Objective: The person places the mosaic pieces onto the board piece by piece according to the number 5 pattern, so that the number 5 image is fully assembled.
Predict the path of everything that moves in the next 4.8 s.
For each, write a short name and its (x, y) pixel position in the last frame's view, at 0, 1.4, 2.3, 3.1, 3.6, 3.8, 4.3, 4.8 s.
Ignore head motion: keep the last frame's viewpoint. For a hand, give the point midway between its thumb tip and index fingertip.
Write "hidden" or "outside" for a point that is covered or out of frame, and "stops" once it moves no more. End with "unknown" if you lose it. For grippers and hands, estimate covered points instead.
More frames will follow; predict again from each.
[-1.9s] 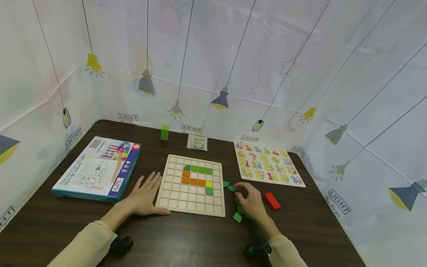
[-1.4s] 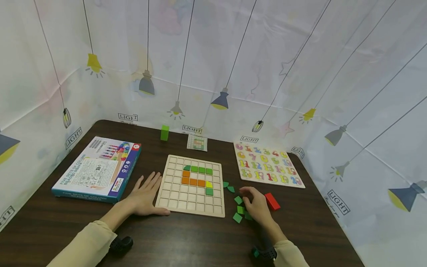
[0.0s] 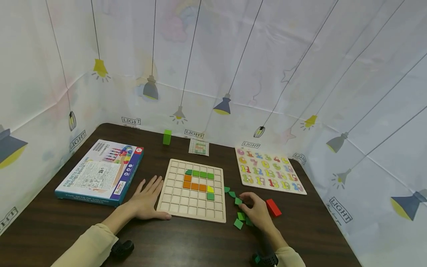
green square tile: (238, 202) (211, 203) stops
right hand: (246, 198) (220, 200) (223, 195) (237, 185) (233, 186) (232, 186) (232, 187) (230, 189)

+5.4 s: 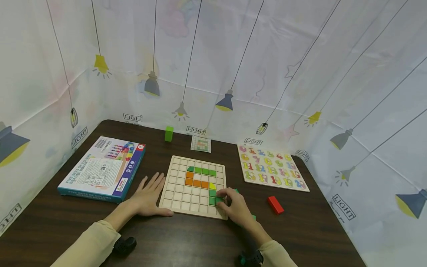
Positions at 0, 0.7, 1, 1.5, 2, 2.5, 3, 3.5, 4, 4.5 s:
dark green quarter-circle tile: (219, 200) (213, 209) stops
green square tile: (254, 217) (254, 217) (254, 217) (254, 217) (254, 217) (254, 217) (252, 218) (247, 213) (229, 207) (214, 204)
right hand: (224, 196) (218, 205) (218, 206) (229, 202) (248, 207) (256, 211) (257, 213) (253, 208) (236, 202) (221, 200)

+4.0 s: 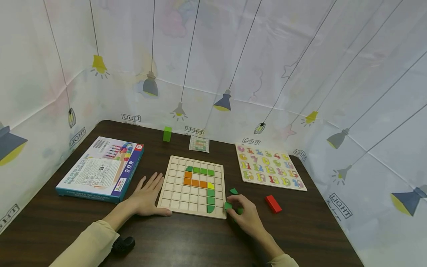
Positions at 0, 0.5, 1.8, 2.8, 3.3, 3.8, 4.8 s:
green square tile: (228, 206) (213, 204) (202, 206) stops
right hand: (234, 201) (219, 199) (209, 203) (227, 204) (236, 210) (244, 214) (244, 211)

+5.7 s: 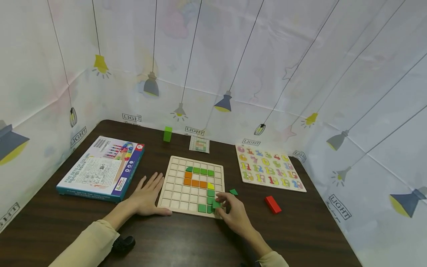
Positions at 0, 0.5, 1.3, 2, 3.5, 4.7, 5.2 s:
green square tile: (216, 205) (205, 204) (193, 206) stops
dark green quarter-circle tile: (234, 192) (234, 192) (234, 192) (234, 192) (233, 192) (230, 190) (217, 191)
right hand: (224, 199) (213, 198) (201, 200) (204, 197) (239, 185) (237, 185) (224, 186)

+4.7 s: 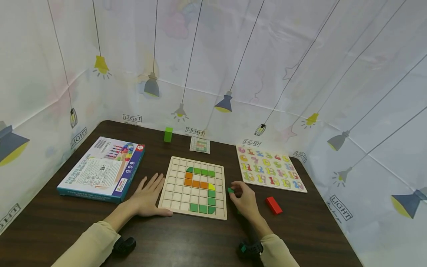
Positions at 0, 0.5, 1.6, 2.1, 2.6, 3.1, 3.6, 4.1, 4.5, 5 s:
dark green quarter-circle tile: (231, 191) (218, 192) (189, 202) (185, 204) stops
right hand: (238, 186) (225, 187) (197, 197) (193, 199) (197, 197) (220, 194) (241, 198) (249, 202) stops

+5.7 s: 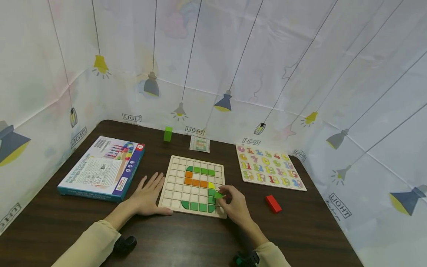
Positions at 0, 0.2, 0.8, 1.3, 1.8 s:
lime green square tile: (218, 196) (212, 195) (194, 195) (186, 194) (185, 195)
right hand: (226, 191) (220, 191) (202, 191) (195, 189) (196, 189)

